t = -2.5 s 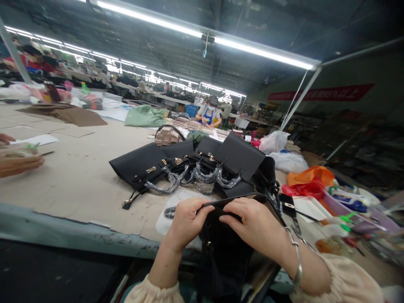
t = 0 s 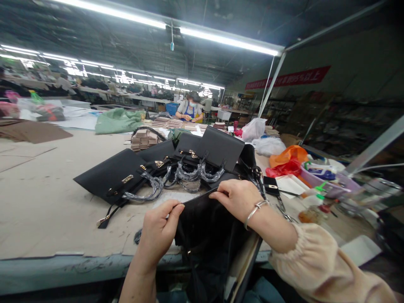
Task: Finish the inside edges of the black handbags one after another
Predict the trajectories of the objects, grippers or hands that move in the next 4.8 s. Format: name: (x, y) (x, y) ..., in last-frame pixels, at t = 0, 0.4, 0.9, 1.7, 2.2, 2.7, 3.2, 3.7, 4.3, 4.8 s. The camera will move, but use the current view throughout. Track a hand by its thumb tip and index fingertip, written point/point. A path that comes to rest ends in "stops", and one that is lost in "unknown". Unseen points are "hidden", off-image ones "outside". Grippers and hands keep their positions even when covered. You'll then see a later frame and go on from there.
black handbag with tan inner rim: (216, 240) (215, 240) (220, 242) (222, 241) (221, 255) (212, 248) (218, 240) (221, 238) stops
left hand: (182, 206)/(184, 212) (182, 206)/(184, 212) (191, 209)/(194, 204) (192, 205)/(193, 203) (187, 218)/(186, 218) (196, 206)/(187, 213) (198, 203)/(190, 216) (202, 206)/(194, 219) (203, 206)/(194, 220) (204, 205)/(198, 204)
right hand: (211, 193)/(221, 197) (212, 194)/(215, 184) (212, 193)/(214, 194) (219, 192)/(218, 190) (215, 197)/(219, 201) (214, 205)/(214, 196) (227, 197)/(229, 197) (230, 191)/(233, 192) (232, 186)/(232, 191) (235, 186)/(230, 190)

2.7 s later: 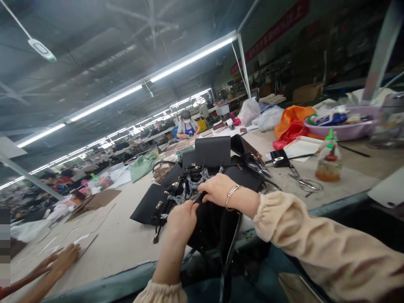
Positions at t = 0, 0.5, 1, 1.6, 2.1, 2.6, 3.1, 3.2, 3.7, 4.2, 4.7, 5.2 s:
black handbag with tan inner rim: (213, 227) (217, 221) (219, 219) (220, 219) (221, 220) (223, 219) (223, 218) (223, 217) (222, 218) (222, 217) (217, 213) (217, 208)
left hand: (195, 204)/(193, 211) (196, 202)/(193, 212) (198, 203)/(196, 213) (199, 203)/(196, 214) (200, 201)/(198, 202) (211, 189)/(208, 187) (209, 187)/(208, 189) (210, 187)/(209, 189) (210, 187)/(208, 192) (208, 184)/(206, 191) (209, 189)/(204, 198) (194, 204)/(188, 217)
right hand: (203, 199)/(204, 193) (213, 190)/(216, 189) (214, 185)/(218, 184) (212, 181)/(216, 184) (214, 180)/(215, 184) (215, 180)/(216, 182) (217, 180)/(218, 181) (218, 179)/(218, 181) (216, 179)/(217, 180) (236, 204)/(239, 177) (228, 263)/(216, 237) (245, 229)/(234, 201)

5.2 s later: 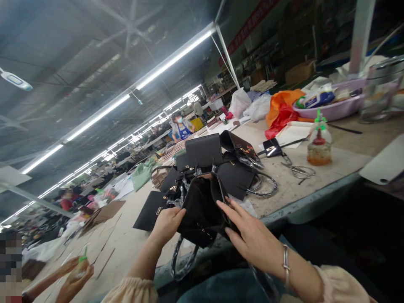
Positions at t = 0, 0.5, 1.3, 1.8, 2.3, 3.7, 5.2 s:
left hand: (185, 209)/(179, 223) (197, 230)/(193, 255) (203, 192)/(203, 196) (202, 189)/(200, 194) stops
right hand: (232, 229)/(219, 202) (229, 197)/(213, 180) (214, 192)/(208, 186) (213, 189)/(211, 190) (213, 186)/(211, 189) stops

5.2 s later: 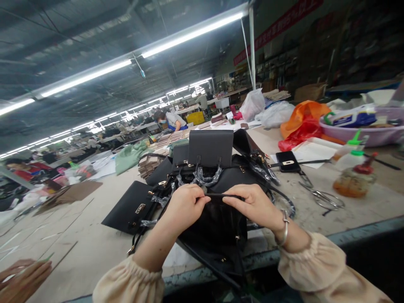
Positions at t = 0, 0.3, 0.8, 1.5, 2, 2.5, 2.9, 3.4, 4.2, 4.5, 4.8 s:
black handbag with tan inner rim: (212, 231) (212, 236) (207, 228) (206, 236) (204, 237) (212, 236) (216, 235) (209, 239) (214, 238) (212, 237) (204, 239)
left hand: (209, 198)/(204, 205) (208, 198)/(204, 206) (198, 195)/(196, 200) (198, 196)/(192, 204) (198, 198)/(192, 206) (197, 199)/(194, 204) (202, 194)/(198, 200) (200, 196)/(196, 204) (199, 197)/(195, 205) (199, 196)/(193, 206) (199, 202)/(195, 207)
right hand: (226, 199)/(222, 201) (215, 205)/(212, 198) (216, 196)/(216, 199) (215, 198)/(216, 202) (209, 196)/(219, 205) (222, 197)/(234, 206) (226, 195)/(239, 204) (211, 197)/(216, 204) (229, 200)/(238, 207) (225, 202)/(227, 203) (209, 198)/(209, 201)

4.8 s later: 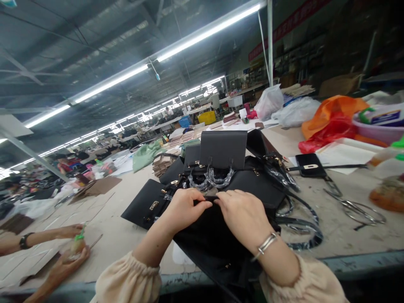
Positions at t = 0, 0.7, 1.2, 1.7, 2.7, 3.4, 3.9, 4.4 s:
black handbag with tan inner rim: (215, 242) (223, 238) (241, 243) (246, 245) (246, 244) (247, 247) (253, 249) (254, 250)
left hand: (209, 204)/(205, 209) (207, 195)/(205, 200) (222, 199)/(218, 207) (223, 197)/(216, 206) (223, 197)/(217, 205) (215, 221)/(209, 197) (216, 218)/(215, 203) (215, 206)/(213, 211)
right hand: (219, 201)/(219, 204) (225, 198)/(228, 204) (244, 200)/(248, 208) (237, 197)/(240, 203) (233, 197)/(236, 202) (233, 199)/(235, 206) (234, 196)/(235, 203) (234, 196)/(235, 202)

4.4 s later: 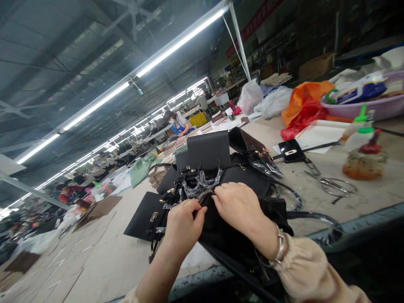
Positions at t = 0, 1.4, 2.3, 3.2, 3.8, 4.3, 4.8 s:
right hand: (216, 195)/(219, 200) (213, 197)/(216, 198) (214, 201)/(203, 195) (211, 191)/(209, 195) (212, 191)/(210, 195) (213, 191)/(210, 195) (213, 195)/(206, 194)

